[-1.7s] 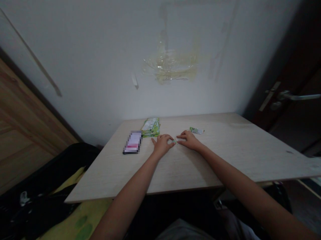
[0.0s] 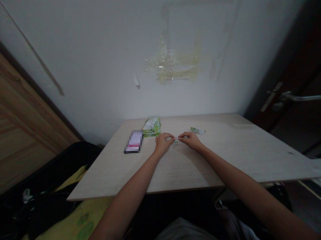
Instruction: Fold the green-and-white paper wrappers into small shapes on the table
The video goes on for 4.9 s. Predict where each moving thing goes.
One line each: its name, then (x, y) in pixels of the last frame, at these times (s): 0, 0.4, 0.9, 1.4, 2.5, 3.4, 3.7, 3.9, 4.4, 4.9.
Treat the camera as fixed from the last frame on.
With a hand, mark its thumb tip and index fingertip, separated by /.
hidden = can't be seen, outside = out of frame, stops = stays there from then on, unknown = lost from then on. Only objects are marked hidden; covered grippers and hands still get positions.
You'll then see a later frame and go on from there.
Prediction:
right hand: (179, 139)/(178, 139) (179, 139)/(178, 139) (179, 138)/(178, 138) (180, 136)/(179, 137) (183, 132)/(183, 134) (182, 137)/(180, 135) (182, 138)/(180, 138) (183, 138)/(180, 138) (181, 139)/(181, 137) (180, 140)/(181, 138)

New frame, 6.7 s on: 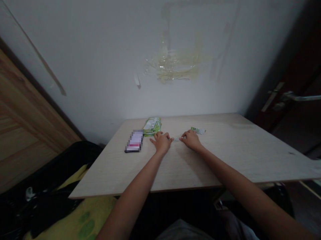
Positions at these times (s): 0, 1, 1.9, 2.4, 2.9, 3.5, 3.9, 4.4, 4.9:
left hand: (173, 139)/(169, 139) (175, 141)/(172, 143) (177, 143)/(176, 140) stops

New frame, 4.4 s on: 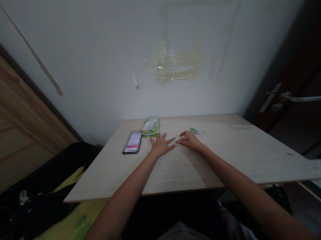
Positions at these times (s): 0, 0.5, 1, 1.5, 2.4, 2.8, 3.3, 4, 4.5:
right hand: (178, 142)/(178, 142) (178, 139)/(178, 140) (177, 138)/(178, 138) (178, 139)/(177, 138) (179, 140)/(178, 140) (179, 139)/(178, 139) (177, 137)/(177, 136) stops

